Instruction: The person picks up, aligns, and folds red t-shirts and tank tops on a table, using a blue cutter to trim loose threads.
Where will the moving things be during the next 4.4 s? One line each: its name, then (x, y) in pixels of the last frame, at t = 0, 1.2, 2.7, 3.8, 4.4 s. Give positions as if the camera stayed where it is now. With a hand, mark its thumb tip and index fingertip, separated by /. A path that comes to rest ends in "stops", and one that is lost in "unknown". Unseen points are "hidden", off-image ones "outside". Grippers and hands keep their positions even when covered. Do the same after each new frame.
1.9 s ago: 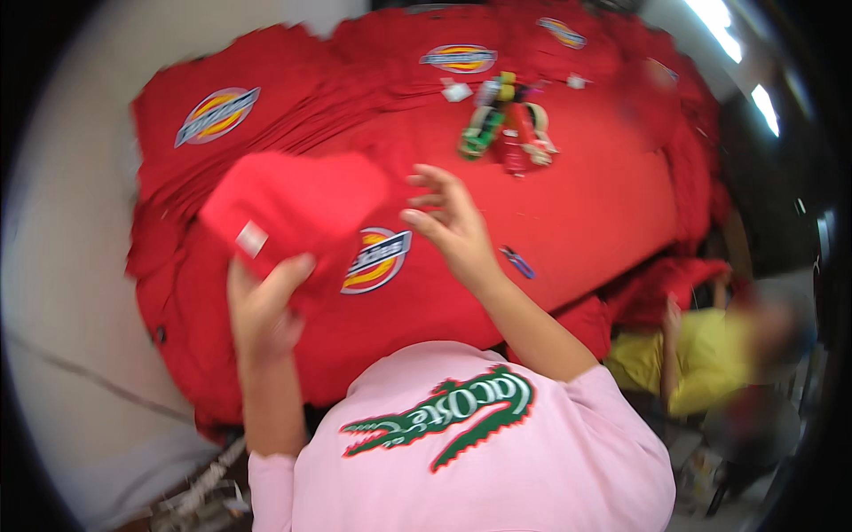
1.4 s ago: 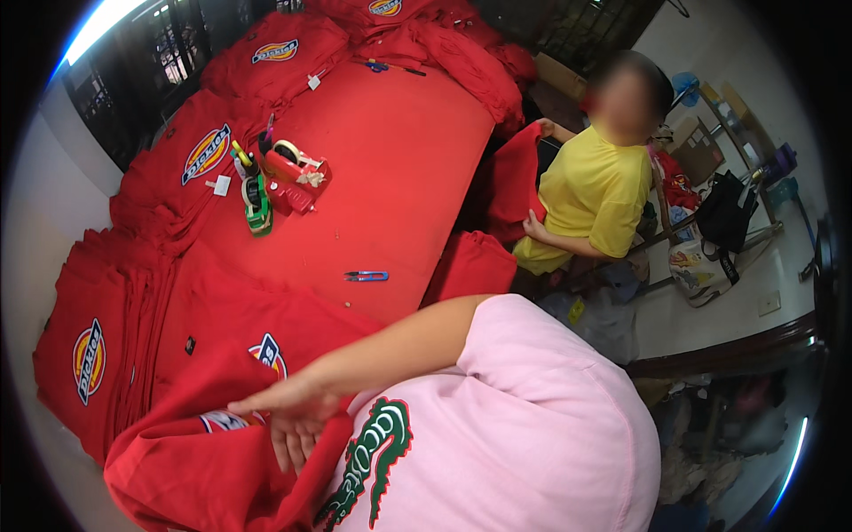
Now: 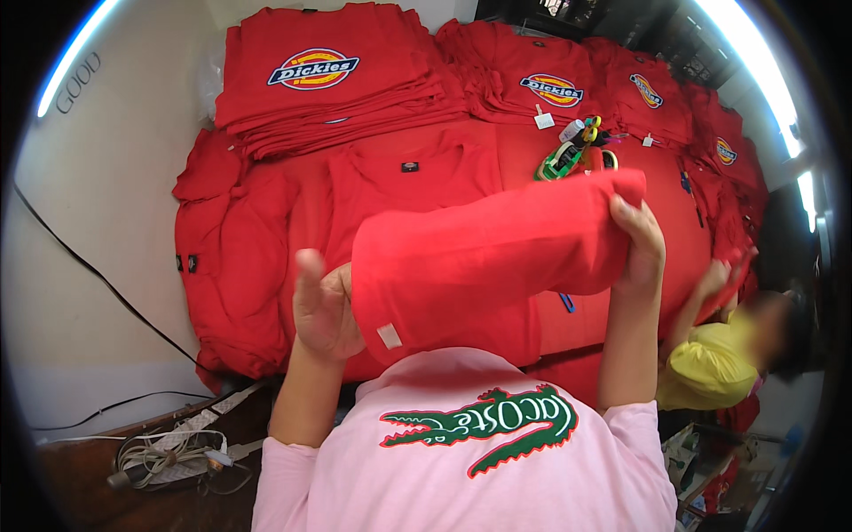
red Dickies tank top: (486, 259) (422, 255) (430, 254) (435, 277) (417, 284)
left hand: (297, 265)/(365, 239) (364, 307)/(361, 287) (416, 272)/(405, 250) (343, 244)/(342, 227) (353, 268)/(325, 242)
right hand: (615, 194)/(593, 178) (488, 277)/(490, 265) (425, 226)/(411, 227) (509, 221)/(512, 200) (459, 259)/(476, 224)

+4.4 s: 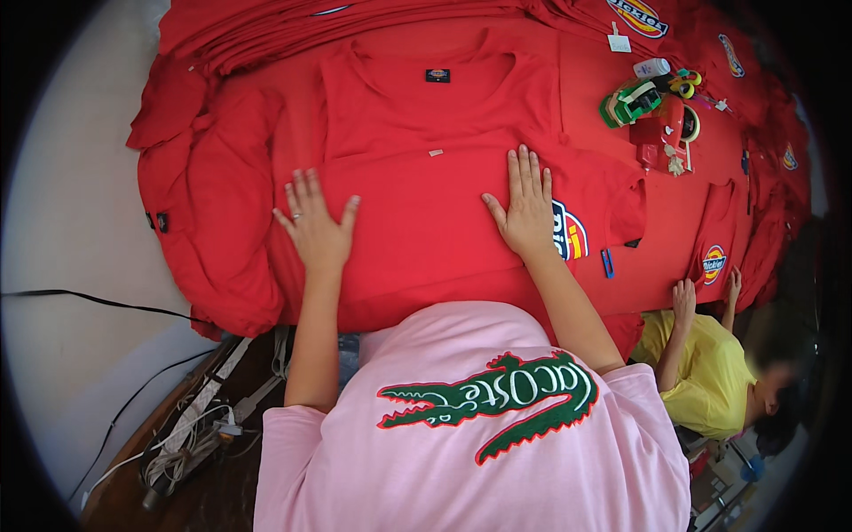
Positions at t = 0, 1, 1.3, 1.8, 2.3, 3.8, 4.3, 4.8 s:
red Dickies tank top: (433, 223) (445, 213) (446, 206) (441, 203) (448, 211) (437, 213) (444, 239) (442, 271)
left hand: (352, 198)/(315, 169) (369, 175)/(357, 171) (369, 166)/(355, 170) (357, 163)/(354, 152) (432, 202)/(401, 150) (307, 186)/(296, 175) (275, 246)/(263, 243) (253, 281)/(238, 289)
right hand: (487, 194)/(514, 153) (531, 160)/(535, 156) (517, 140)/(528, 140) (521, 136)/(529, 121) (464, 177)/(484, 132) (527, 141)/(521, 126) (557, 179)/(562, 170) (620, 211)/(629, 206)

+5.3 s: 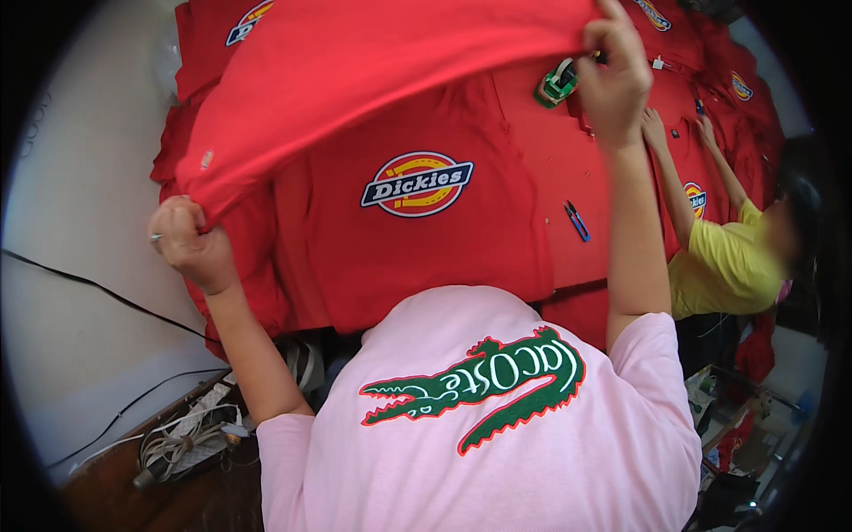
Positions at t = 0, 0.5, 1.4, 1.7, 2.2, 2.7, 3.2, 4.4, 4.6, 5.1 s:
red Dickies tank top: (379, 60) (384, 167) (397, 160) (378, 142) (374, 143) (376, 144) (375, 145) (419, 147) (414, 175) (448, 304)
left hand: (198, 218)/(199, 222) (300, 290)/(304, 276) (378, 235)/(373, 200) (338, 214)/(338, 202) (321, 196)/(316, 188) (394, 211)/(371, 174) (373, 208)/(352, 176) (205, 76)/(335, 66) (184, 121)/(356, 101) (362, 399)/(360, 366)
right hand: (586, 48)/(589, 34) (501, 173)/(490, 156) (485, 188)/(470, 161) (466, 142)/(465, 134) (454, 130)/(464, 115) (418, 189)/(412, 153) (462, 148)/(458, 126) (575, 96)/(521, 120) (565, 129)/(525, 170) (595, 326)/(578, 322)

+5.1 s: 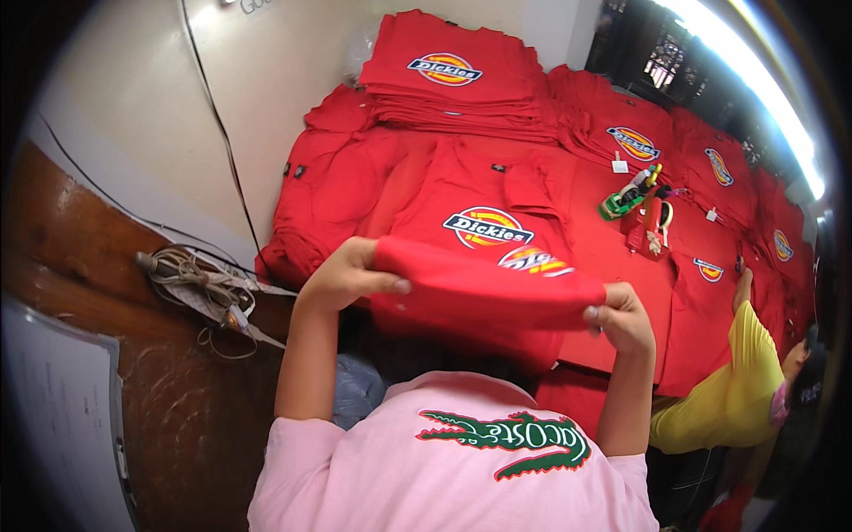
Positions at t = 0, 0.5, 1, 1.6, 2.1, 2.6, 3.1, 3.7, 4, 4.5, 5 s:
red Dickies tank top: (479, 286) (312, 233) (318, 207) stops
red Dickies tank top: (482, 237) (482, 237) (482, 237) (482, 237) (486, 227) (489, 214) (497, 188) (504, 199) (511, 178) (494, 176) (489, 187)
left hand: (398, 287)/(411, 266) (255, 135)/(263, 135) (411, 252)/(415, 248) (443, 244)/(442, 215) (445, 176)/(444, 157) (448, 153)/(452, 164) (427, 147)/(435, 148) (447, 190)/(451, 195) (430, 164)/(435, 176) (447, 145)/(451, 145) (456, 154)/(465, 158)
right hand: (583, 313)/(571, 311) (393, 165)/(383, 172) (559, 285)/(556, 279) (513, 251)/(511, 239) (582, 175)/(584, 167) (563, 174)/(559, 184) (564, 182)/(545, 183) (576, 158)/(553, 161) (579, 157)/(554, 160) (580, 157)/(557, 158) (568, 164)/(546, 165)

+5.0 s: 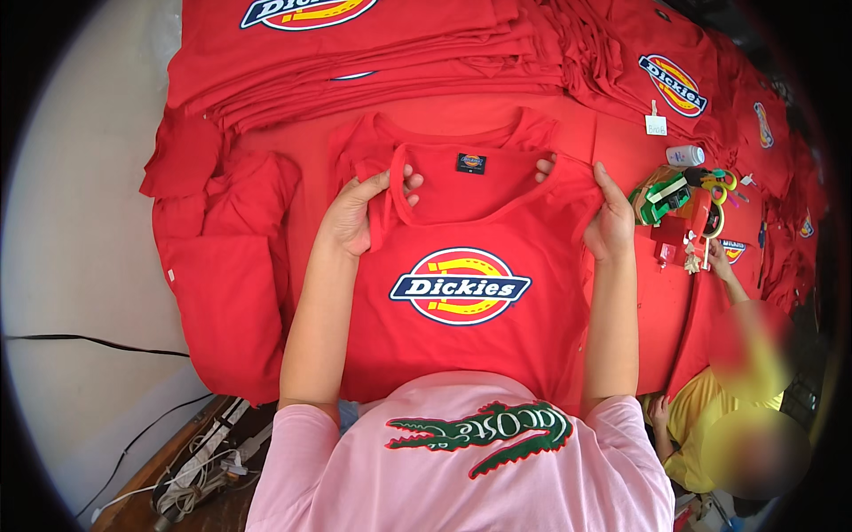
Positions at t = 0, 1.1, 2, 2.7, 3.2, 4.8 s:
red Dickies tank top: (461, 306) (460, 362) (441, 433) (440, 446) (445, 420) (448, 305)
left hand: (385, 169)/(403, 162) (234, 113)/(344, 103) (489, 490)/(497, 380) (496, 504)/(507, 388) (498, 489)/(518, 389) (312, 291)/(314, 278)
right hand: (599, 164)/(557, 157) (697, 171)/(639, 154) (512, 465)/(494, 373) (514, 497)/(502, 374) (503, 483)/(494, 364) (568, 296)/(573, 294)

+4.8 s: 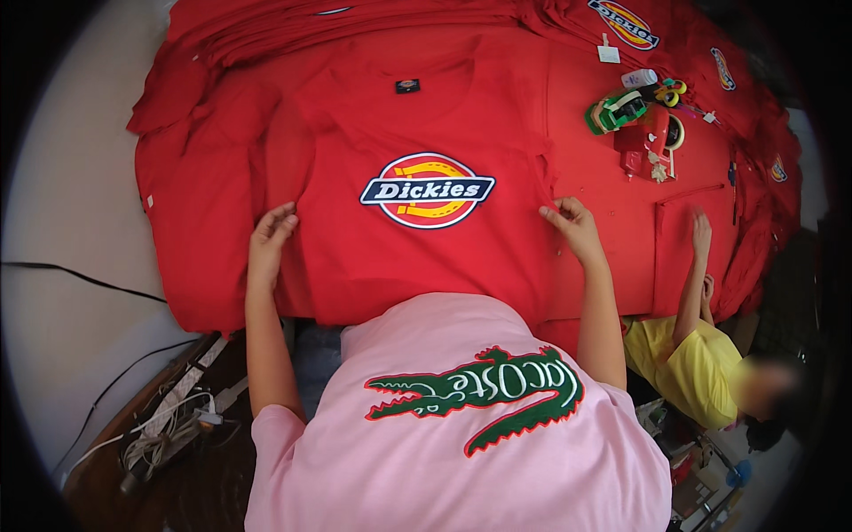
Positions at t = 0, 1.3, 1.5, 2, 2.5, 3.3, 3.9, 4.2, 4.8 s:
red Dickies tank top: (426, 219) (536, 351) (488, 373) (497, 311) (458, 220) (439, 262) (438, 247) (442, 253) (445, 259)
left hand: (291, 217)/(293, 207) (57, 312)/(33, 308) (211, 384)/(193, 371) (122, 299)/(123, 271) (253, 256)/(238, 199) (355, 250)/(343, 234) (463, 275)/(471, 232) (467, 259)/(470, 229) (483, 134)/(478, 127)
right hand: (544, 210)/(550, 211) (799, 283)/(811, 282) (663, 373)/(674, 364) (775, 266)/(777, 222) (644, 238)/(644, 221) (566, 205)/(569, 195) (532, 128)/(515, 130) (529, 133)/(516, 137) (543, 279)/(542, 268)

